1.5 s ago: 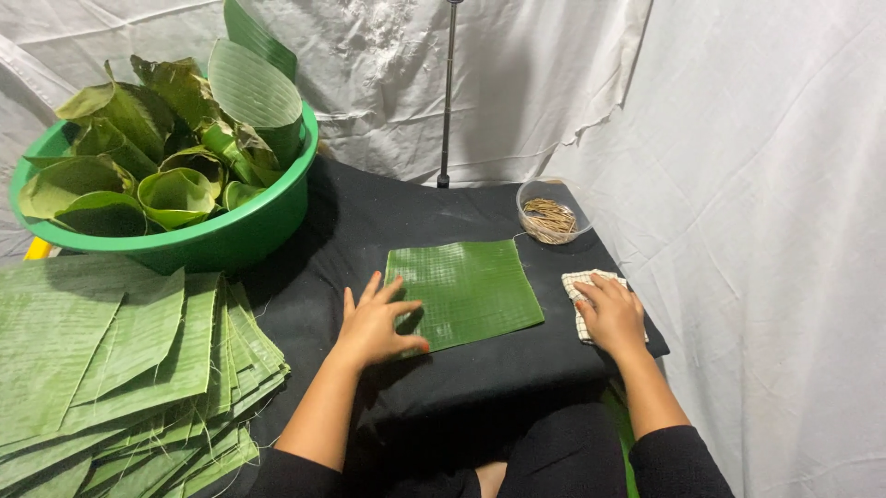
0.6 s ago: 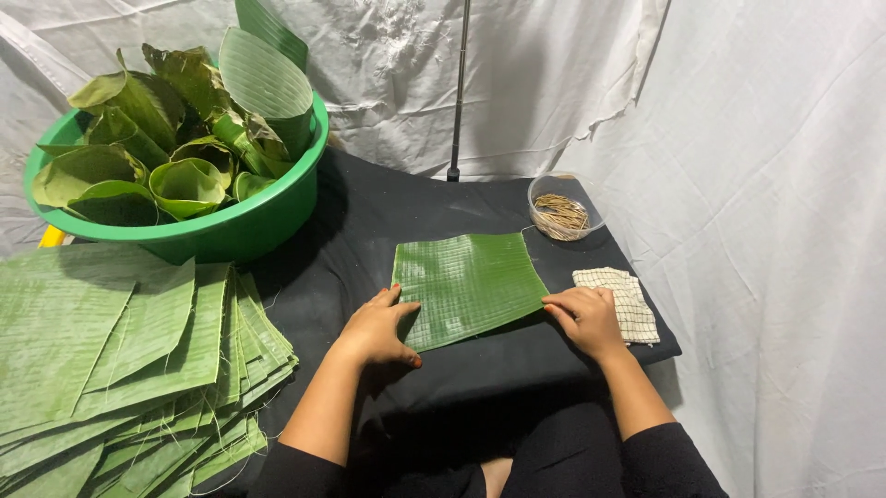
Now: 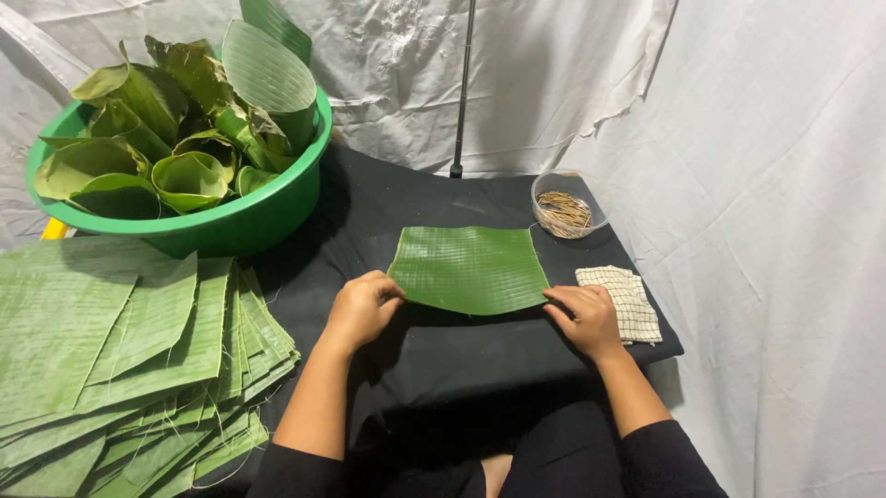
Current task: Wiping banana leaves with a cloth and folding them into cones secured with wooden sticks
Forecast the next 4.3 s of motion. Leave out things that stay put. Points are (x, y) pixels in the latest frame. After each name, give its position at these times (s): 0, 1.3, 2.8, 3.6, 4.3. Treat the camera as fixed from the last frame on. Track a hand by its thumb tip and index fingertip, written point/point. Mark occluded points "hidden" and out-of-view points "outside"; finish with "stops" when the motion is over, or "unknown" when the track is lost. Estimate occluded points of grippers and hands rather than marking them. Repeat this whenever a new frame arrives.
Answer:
rectangular banana leaf piece: (467, 270) (476, 291) (463, 282) (465, 261) (440, 260)
left hand: (395, 304)/(401, 300) (388, 238)/(391, 230) (386, 275)/(377, 264) (390, 260)/(371, 255) (391, 273)/(367, 262)
right hand: (545, 303)/(545, 293) (544, 245)/(543, 242) (531, 253)/(531, 240) (539, 245)/(537, 242) (518, 269)/(513, 254)

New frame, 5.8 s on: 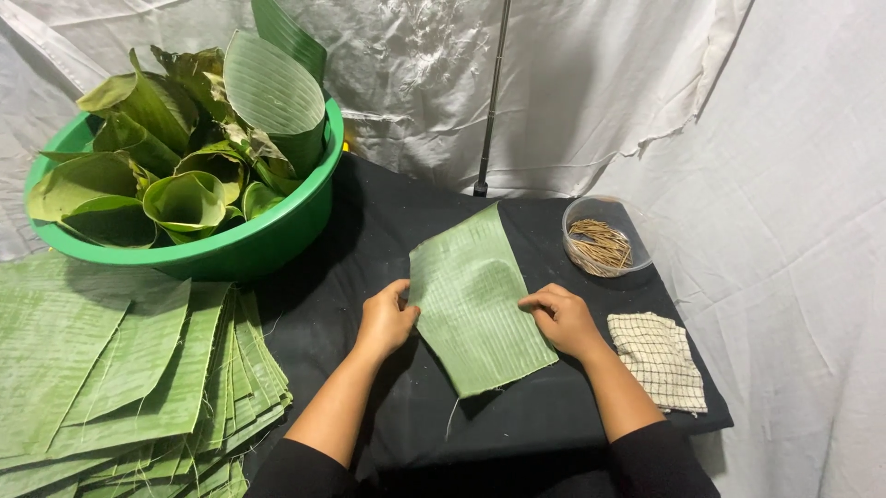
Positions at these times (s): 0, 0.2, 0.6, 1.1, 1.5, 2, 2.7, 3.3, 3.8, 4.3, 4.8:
rectangular banana leaf piece: (479, 303) (481, 305) (482, 309) (478, 310) (476, 313) (485, 316) (490, 334) (491, 334) (493, 333) (499, 332) (497, 308)
left hand: (416, 313)/(414, 288) (419, 313)/(417, 289) (420, 310)/(425, 288) (414, 310)/(418, 289) (417, 310)/(418, 289) (423, 320)/(435, 279) (439, 328)/(470, 314) (426, 400)/(452, 354) (423, 375)/(457, 350) (438, 384)/(472, 353) (442, 336)/(454, 332)
right hand: (537, 310)/(522, 305) (540, 312)/(512, 302) (537, 312)/(507, 293) (535, 315)/(514, 289) (536, 316)/(518, 288) (535, 317)/(518, 289) (509, 314)/(499, 301) (513, 317)/(504, 304) (519, 315)/(507, 298) (526, 315)/(508, 304) (574, 282)/(502, 301)

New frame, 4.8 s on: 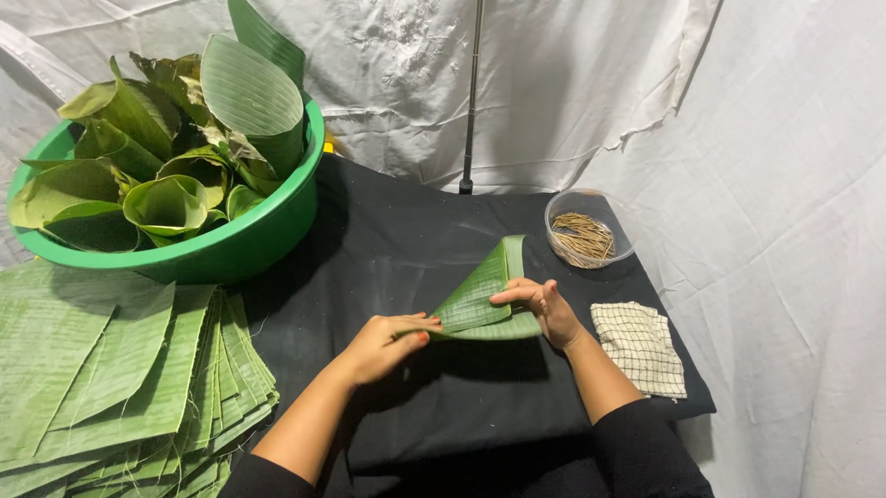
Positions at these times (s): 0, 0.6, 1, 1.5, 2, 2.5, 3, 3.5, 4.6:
rectangular banana leaf piece: (482, 304) (478, 301) (469, 302) (458, 303) (460, 298) (459, 299) (467, 281) (472, 284) (476, 289)
left hand: (428, 335)/(440, 330) (423, 318)/(412, 346) (415, 303)/(408, 341) (408, 298)/(409, 333) (403, 307)/(410, 308) (405, 305)/(408, 311) (458, 334)/(481, 320) (441, 319)/(449, 251) (432, 329)/(445, 286)
right hand: (556, 276)/(488, 298) (499, 310)/(495, 302) (499, 312)/(489, 306) (495, 317)/(505, 325) (493, 307)/(508, 296) (500, 303)/(501, 284) (499, 289)/(504, 289) (480, 315)/(494, 313) (478, 305)/(482, 308)

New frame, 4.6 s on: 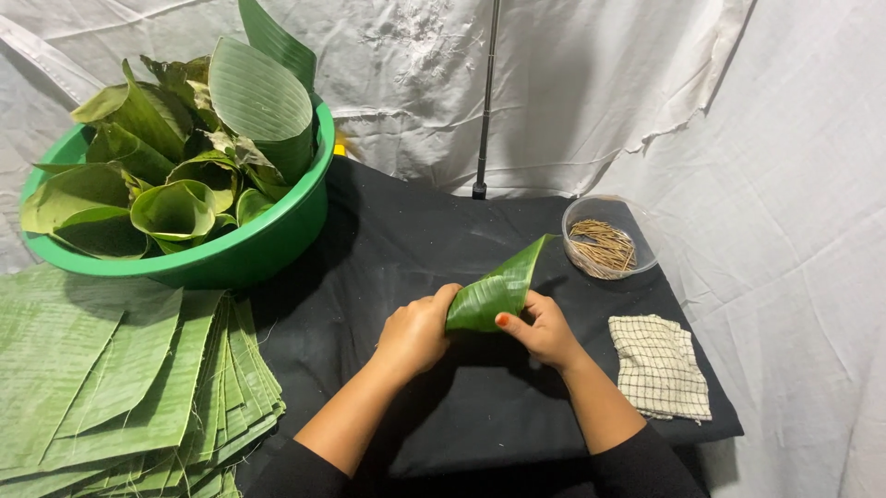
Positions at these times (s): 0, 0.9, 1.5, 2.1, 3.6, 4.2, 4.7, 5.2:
rectangular banana leaf piece: (487, 297) (489, 314) (485, 311) (495, 304) (459, 248) (571, 203) (545, 202) (538, 224)
left hand: (441, 337)/(455, 293) (470, 384)/(477, 358) (473, 380)/(471, 353) (486, 359)/(479, 344) (489, 275)/(476, 273) (570, 261)/(564, 232) (543, 260)/(542, 239) (547, 270)/(544, 251)
right hand: (489, 316)/(494, 318) (507, 319)/(524, 341) (499, 327)/(506, 335) (507, 318)/(510, 318) (480, 338)/(479, 327) (557, 269)/(558, 276) (542, 289)/(548, 280) (643, 229)/(639, 216)

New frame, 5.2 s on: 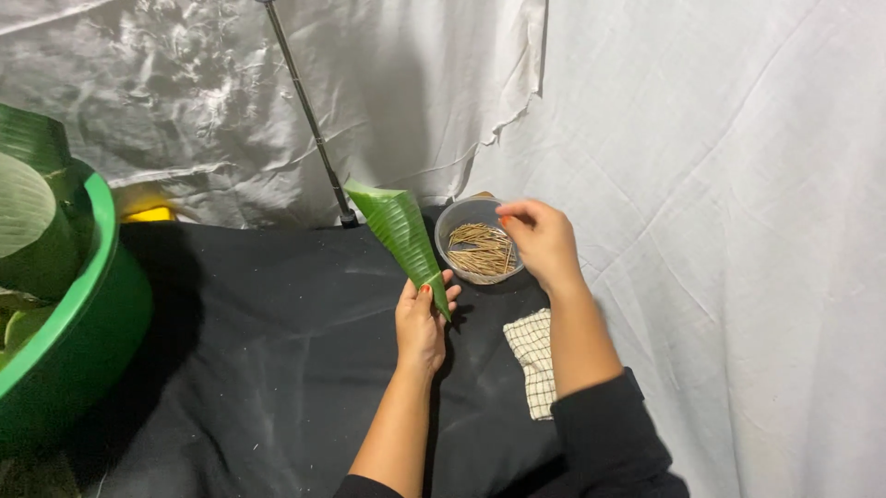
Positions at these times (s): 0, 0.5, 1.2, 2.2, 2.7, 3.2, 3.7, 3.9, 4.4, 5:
rectangular banana leaf piece: (404, 241) (415, 230) (405, 233) (406, 232) (393, 229) (391, 228) (398, 222) stops
thin wooden stick: hidden hidden hidden (485, 248) (478, 247) (444, 273) (442, 279) (443, 279) (439, 279) (431, 276)
right hand: (504, 225)/(496, 213) (489, 228)/(475, 230) (503, 240)/(496, 245) (501, 251)/(496, 247) (488, 251)/(477, 242) (456, 272)/(451, 272) (447, 277)/(449, 279) (447, 276)/(450, 278) (447, 277)/(446, 277) (438, 279)/(435, 283)

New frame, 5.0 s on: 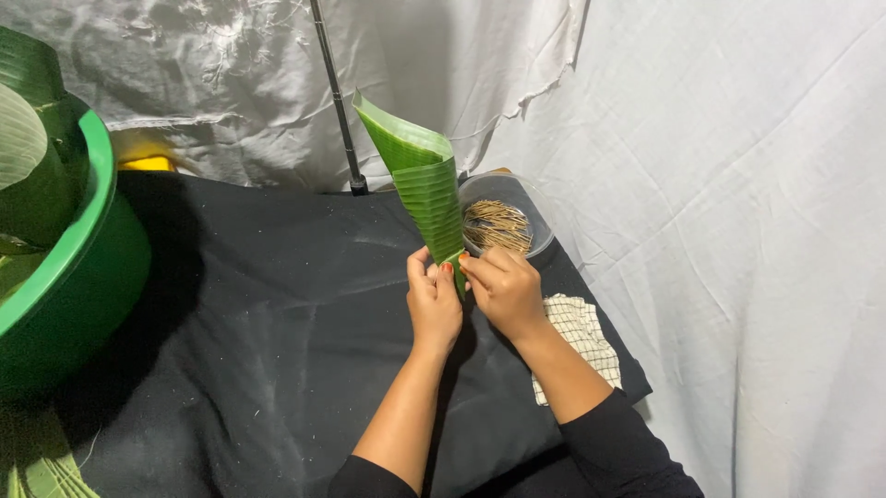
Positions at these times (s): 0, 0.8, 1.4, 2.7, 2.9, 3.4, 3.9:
rectangular banana leaf piece: (428, 194) (429, 194) (398, 198) (415, 197) (411, 193) (418, 191) (436, 189)
thin wooden stick: hidden hidden hidden (498, 227) (466, 258) (455, 261) (453, 267)
left hand: (443, 267)/(435, 251) (433, 265)/(425, 246) (418, 265)/(409, 247) (437, 264)/(429, 248) stops
right hand: (466, 262)/(462, 266) (469, 266)/(463, 266) (517, 247)/(512, 246) (507, 239)/(502, 224) (485, 251)/(472, 255) (463, 261)/(461, 263) (463, 264)/(459, 266)

